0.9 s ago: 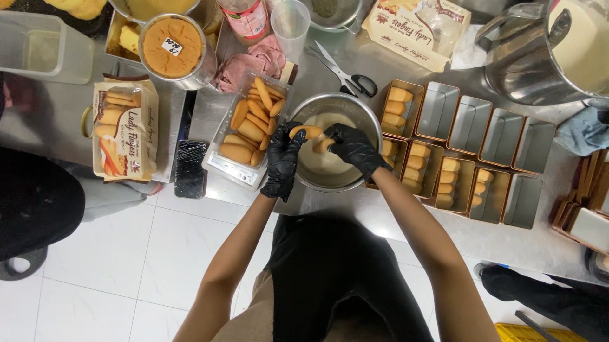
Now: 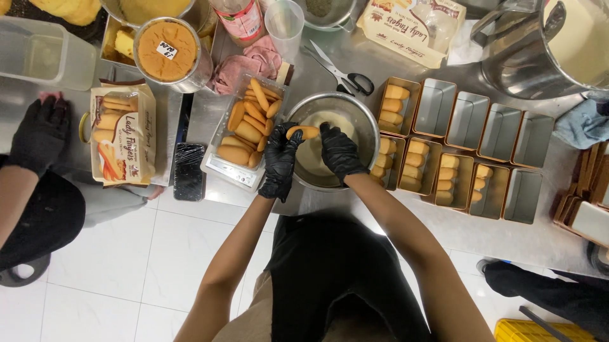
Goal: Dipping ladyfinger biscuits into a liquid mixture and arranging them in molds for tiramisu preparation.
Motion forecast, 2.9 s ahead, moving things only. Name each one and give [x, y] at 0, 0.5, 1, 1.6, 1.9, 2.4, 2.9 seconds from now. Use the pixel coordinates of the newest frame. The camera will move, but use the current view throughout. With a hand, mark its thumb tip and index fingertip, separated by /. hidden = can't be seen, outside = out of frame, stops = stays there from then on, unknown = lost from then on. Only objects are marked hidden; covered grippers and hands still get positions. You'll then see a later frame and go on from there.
golden ladyfinger biscuit: [329, 137] [333, 132] [339, 133] [346, 133] [347, 135] [348, 137] [335, 140]
right hand: [326, 147]/[326, 124] [341, 133]/[339, 122] [357, 127]/[361, 124] [351, 131]/[360, 129] [355, 132]/[362, 131] [350, 137]/[360, 133] [349, 141]/[351, 139]

